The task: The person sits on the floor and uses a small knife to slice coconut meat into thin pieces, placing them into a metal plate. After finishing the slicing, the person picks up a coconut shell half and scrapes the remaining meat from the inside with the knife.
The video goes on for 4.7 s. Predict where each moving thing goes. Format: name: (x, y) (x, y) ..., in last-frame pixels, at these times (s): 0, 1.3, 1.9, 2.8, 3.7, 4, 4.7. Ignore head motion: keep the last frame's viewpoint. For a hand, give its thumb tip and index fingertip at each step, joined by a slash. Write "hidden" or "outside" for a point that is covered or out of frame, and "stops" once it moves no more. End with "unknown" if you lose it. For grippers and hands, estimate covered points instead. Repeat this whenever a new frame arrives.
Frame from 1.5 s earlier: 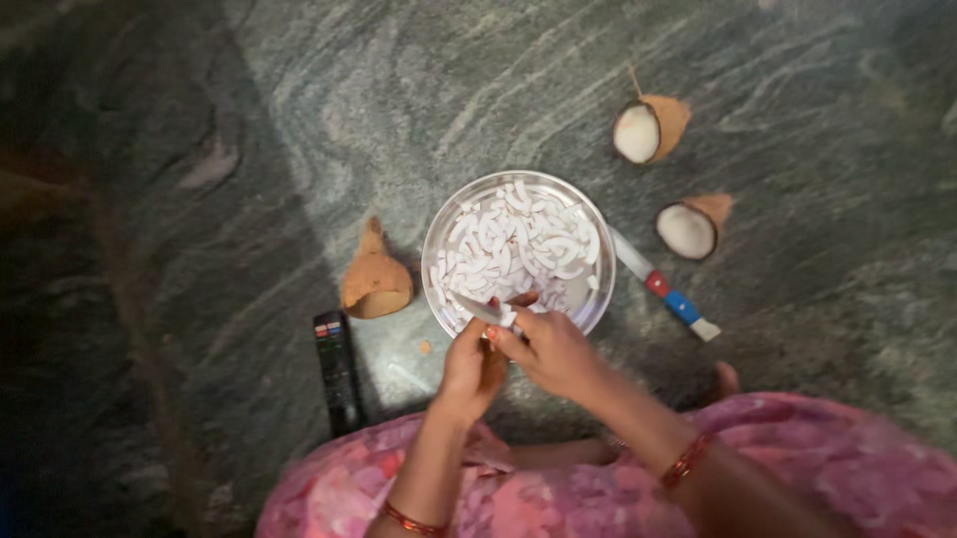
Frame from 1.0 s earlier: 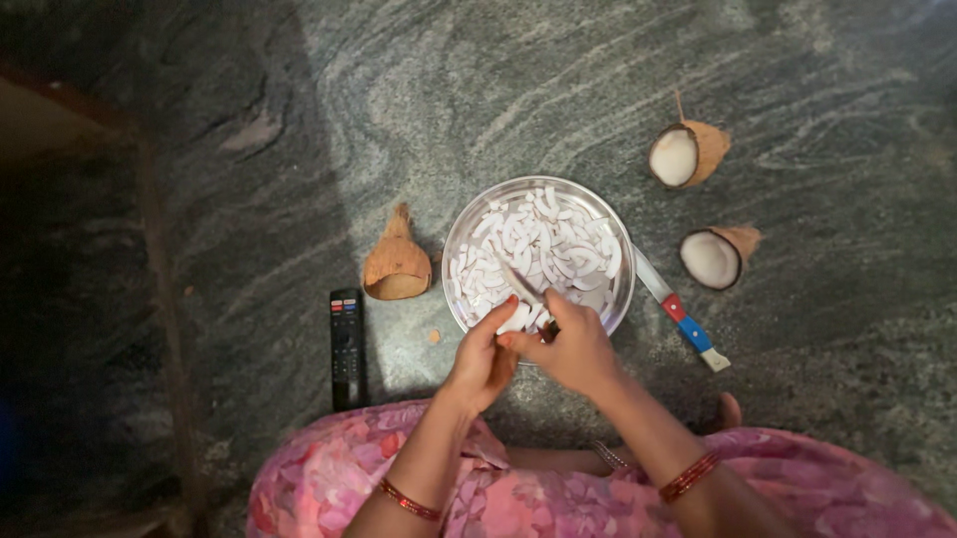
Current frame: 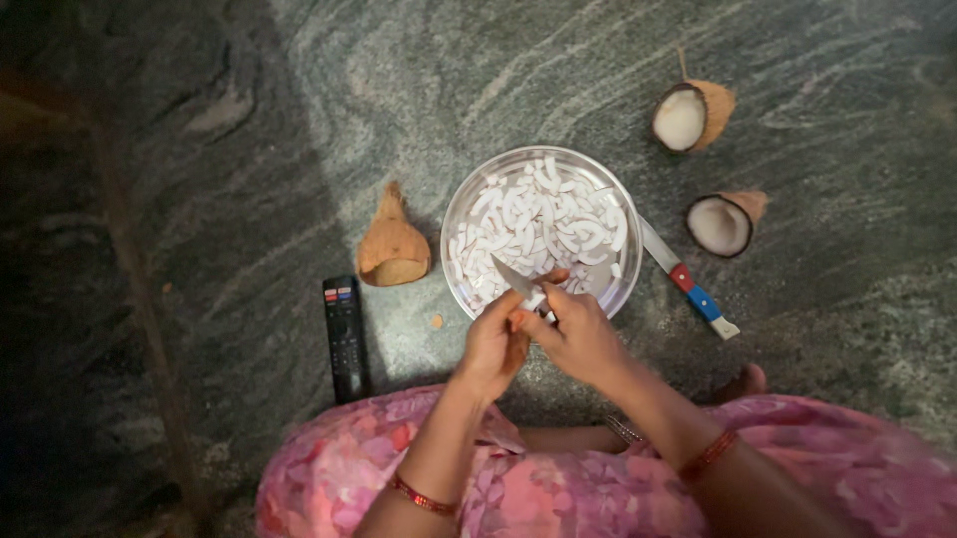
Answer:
small black-handled knife: (528, 291) (544, 281) (524, 289) (544, 274) (527, 285) (539, 282) (579, 260)
white piece of coconut meat: (529, 302) (522, 297) (523, 299) (530, 295) (531, 282) (517, 279) (538, 270)
left hand: (519, 288)/(556, 279) (517, 279)/(542, 273) (512, 284)/(539, 284) (522, 280)/(543, 276) (513, 273)/(545, 271) (498, 266)/(525, 269) (539, 284)/(542, 254)
right hand: (519, 315)/(529, 299) (523, 315)/(538, 279) (521, 315)/(538, 300) (525, 309)/(540, 289) (528, 301)/(548, 312) (549, 275)/(555, 320) (565, 262)/(556, 270)

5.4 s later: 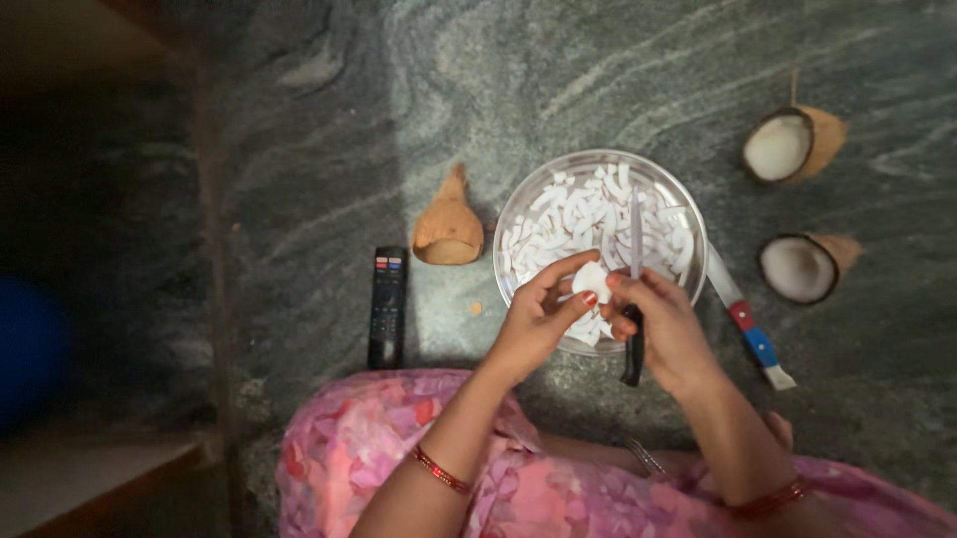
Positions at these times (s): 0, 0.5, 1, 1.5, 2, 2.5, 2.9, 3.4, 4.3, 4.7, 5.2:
small black-handled knife: (636, 284) (612, 273) (612, 282) (605, 289) (598, 297) (604, 298) (594, 294) (604, 298) (600, 284) (599, 296) (602, 297)
white piece of coconut meat: (592, 282) (585, 282) (585, 289) (582, 293) (582, 308) (584, 308) (579, 307) (583, 312) (570, 296) (574, 306) (577, 307)
left hand: (594, 299)/(597, 257) (575, 298)/(585, 262) (573, 305)/(590, 267) (571, 296)/(579, 270) (578, 295)/(597, 278) (577, 294)/(595, 285) (574, 284)/(599, 282) (581, 292)/(611, 281) (563, 276)/(587, 271) (570, 290)/(593, 288) (571, 290)/(594, 284)
right hand: (615, 278)/(610, 283) (587, 303)/(609, 306) (582, 310)/(602, 297) (579, 317)/(607, 307) (566, 329)/(603, 299) (575, 323)/(607, 300) (572, 318)/(590, 273) (568, 330)/(589, 277) (577, 307)/(592, 310) (562, 321)/(583, 269) (565, 321)/(591, 272)

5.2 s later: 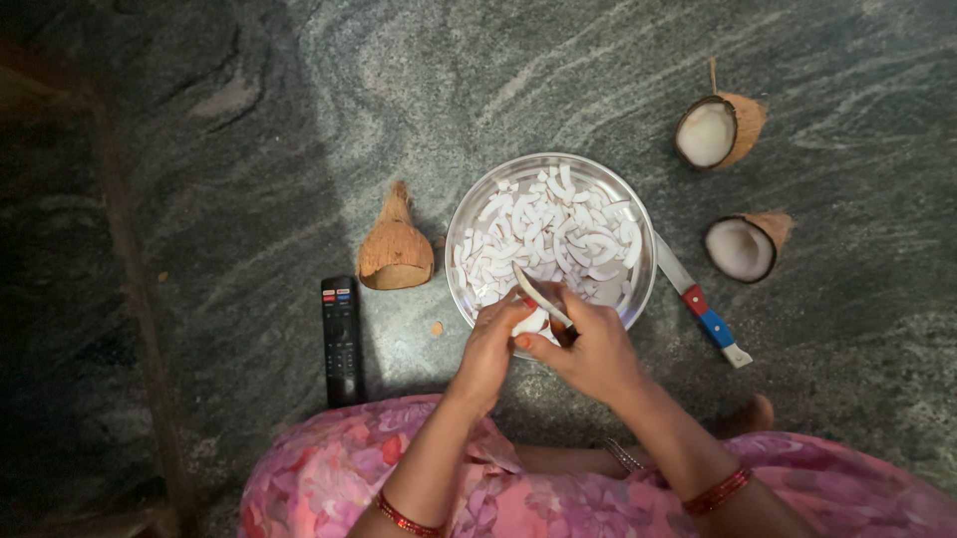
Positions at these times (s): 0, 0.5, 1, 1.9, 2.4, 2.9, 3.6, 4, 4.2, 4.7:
small black-handled knife: (553, 311) (548, 304) (526, 316) (569, 279) (549, 307) (531, 320) (551, 303) (541, 304) (537, 304) (548, 296)
left hand: (523, 306)/(545, 297) (527, 308)/(548, 299) (516, 292)/(559, 299) (512, 298)/(530, 290) (520, 295)/(550, 305) (518, 292)/(550, 287) (515, 297)/(545, 280) (514, 298)/(535, 279) (513, 297)/(540, 281) (504, 291)/(523, 284)
right hand: (520, 340)/(539, 286) (523, 335)/(544, 305) (524, 331)/(548, 337) (545, 301)/(555, 298) (518, 340)/(550, 324) (525, 333)/(540, 325) (517, 342)/(562, 323) (519, 335)/(548, 319) (520, 332)/(541, 323) (543, 306)/(550, 321)

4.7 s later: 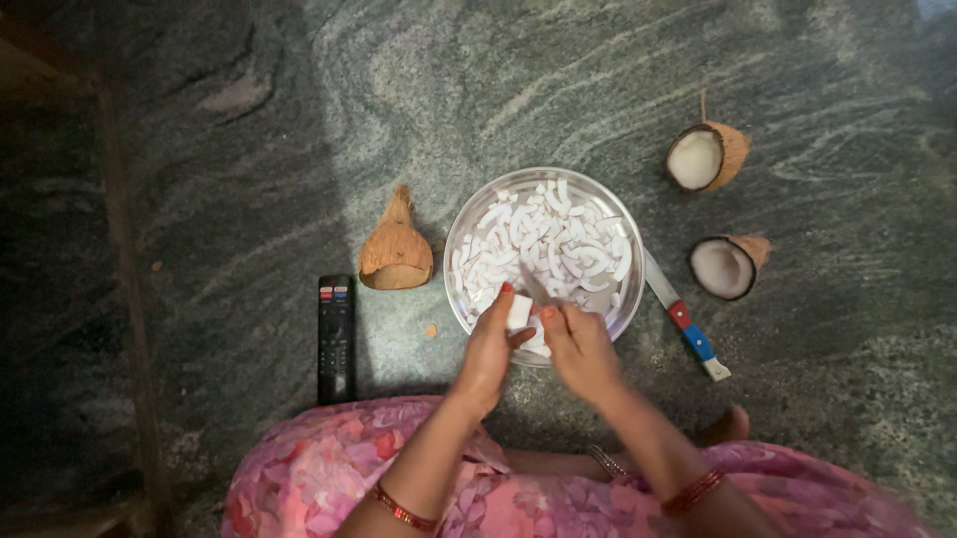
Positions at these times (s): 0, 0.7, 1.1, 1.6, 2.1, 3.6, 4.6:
small black-handled knife: (543, 302) (541, 309) (521, 311) (529, 306) (542, 301) (517, 317) (539, 300)
left hand: (501, 295)/(518, 290) (511, 305)/(534, 300) (508, 303)/(537, 291) (516, 298)/(530, 282) (508, 299)/(532, 291) (510, 292)/(539, 289) (516, 302)/(544, 292)
right hand: (538, 311)/(543, 326) (513, 340)/(538, 299) (516, 332)/(534, 330) (543, 309)/(546, 346) (512, 347)/(553, 325) (519, 335)/(534, 334) (519, 337)/(536, 296)

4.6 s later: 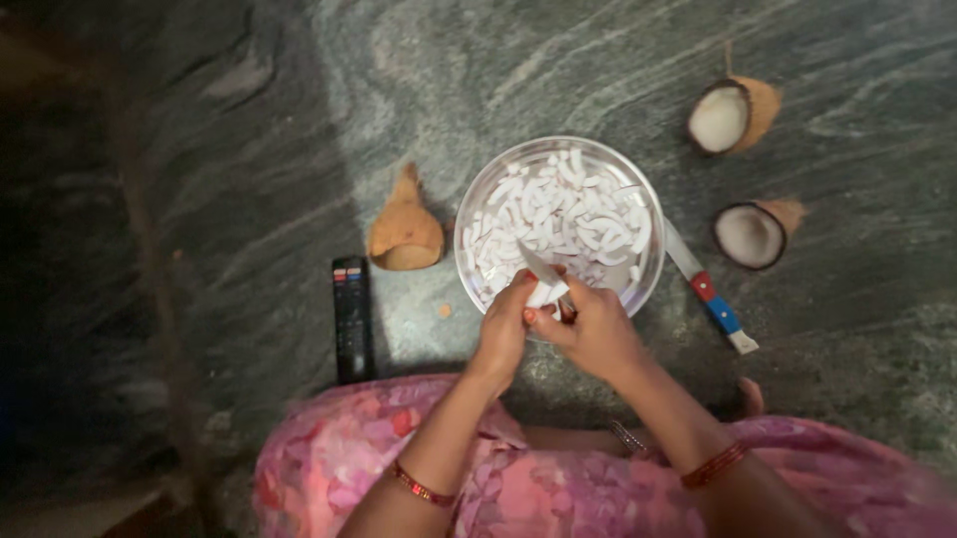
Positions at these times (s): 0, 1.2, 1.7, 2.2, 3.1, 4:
small black-handled knife: (550, 278) (569, 252) (566, 265) stops
white piece of coconut meat: (543, 294) (519, 259) (547, 275) (557, 277) (549, 281) (550, 282)
left hand: (527, 281)/(556, 269) (502, 263)/(519, 258) (529, 271)/(541, 282) (536, 280)/(552, 276) (543, 297)/(556, 270) (545, 297)/(558, 270)
right hand: (531, 316)/(548, 274) (542, 283)/(571, 276) (536, 296)/(571, 288) (545, 297)/(565, 300) (553, 300)/(556, 275) (552, 302)/(561, 285)

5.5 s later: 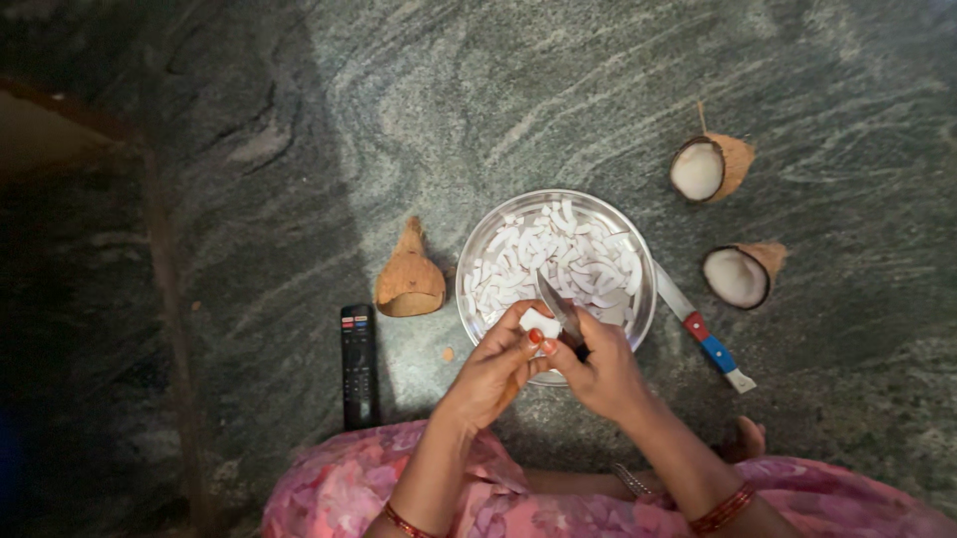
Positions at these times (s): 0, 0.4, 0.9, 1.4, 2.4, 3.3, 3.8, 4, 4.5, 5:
small black-handled knife: (561, 314) (562, 314) (556, 314) (548, 317) (557, 321) (541, 317) (541, 306) (557, 289) (556, 306) (549, 314)
white piece of coconut meat: (540, 323) (541, 324) (541, 324) (530, 319) (540, 327) (532, 321) (507, 303) (514, 308) (529, 318) (532, 327)
left hand: (536, 337)/(548, 312) (537, 337)/(551, 313) (537, 338)/(551, 310) (537, 325)/(548, 305) (535, 332)/(553, 318) (530, 331)/(547, 311) (508, 309)/(515, 292) (514, 315)/(526, 299) (524, 323)/(541, 306) (524, 333)/(546, 309)
right hand: (541, 341)/(546, 310) (543, 343)/(551, 307) (543, 345)/(555, 337) (559, 328)/(558, 362) (541, 345)/(550, 334) (536, 339)/(538, 335) (545, 327)/(555, 342) (559, 310)/(569, 324) (539, 335)/(545, 327) (537, 344)/(536, 346)

